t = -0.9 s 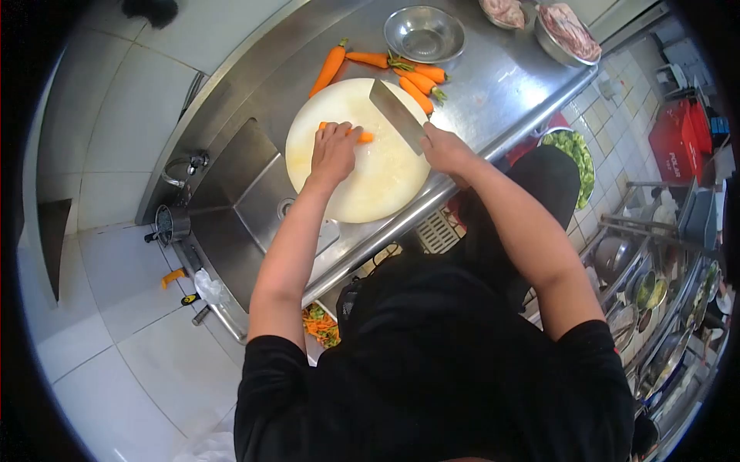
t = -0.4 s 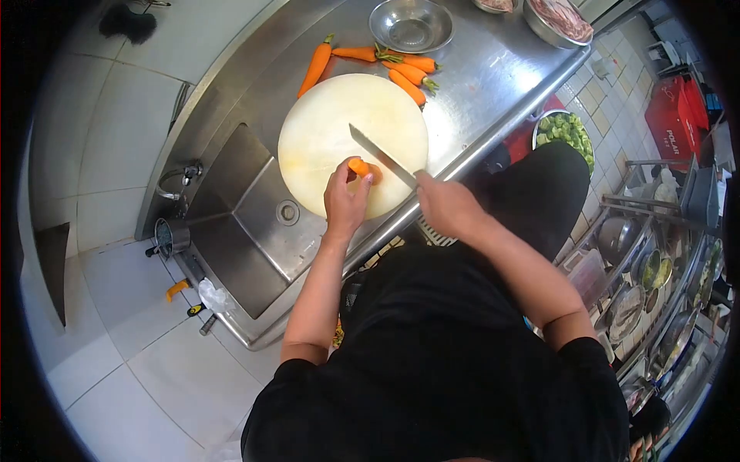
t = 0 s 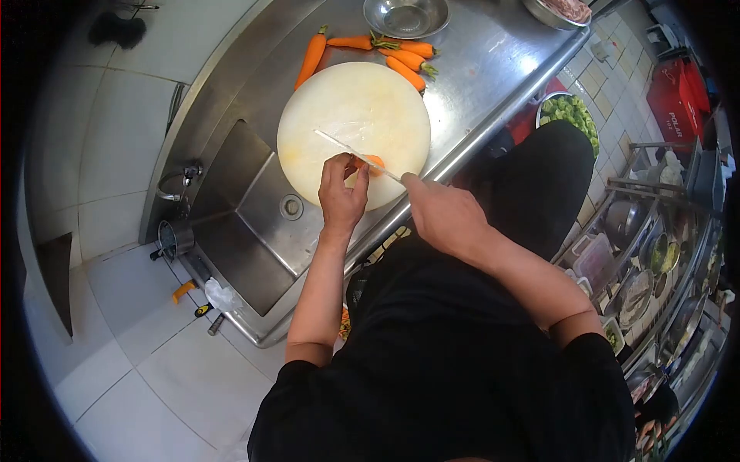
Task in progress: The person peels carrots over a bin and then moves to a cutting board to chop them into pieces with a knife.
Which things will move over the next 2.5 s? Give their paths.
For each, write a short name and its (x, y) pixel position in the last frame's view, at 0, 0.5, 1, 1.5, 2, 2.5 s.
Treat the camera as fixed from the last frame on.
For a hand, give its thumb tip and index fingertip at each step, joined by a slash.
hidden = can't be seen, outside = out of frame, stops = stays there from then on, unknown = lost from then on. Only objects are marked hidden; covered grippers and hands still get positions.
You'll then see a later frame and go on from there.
steel cleaver: (362, 157) (355, 163) (357, 159) (367, 157) (376, 158) (407, 139)
peeled carrot: (367, 164) (364, 165) (366, 164) (357, 164) (337, 175) (331, 153)
thin carrot slice: hidden hidden hidden (373, 145) (388, 135) (382, 145)
left hand: (368, 168)/(354, 156) (362, 173)/(355, 160) (363, 171)/(355, 160) (364, 171)/(354, 160) (325, 178)/(310, 172) (331, 132)/(319, 129)
right hand: (421, 201)/(419, 187) (415, 210)/(417, 197) (420, 202)/(417, 191) (419, 192)/(416, 183) (422, 190)/(419, 182) (434, 177)/(441, 172)

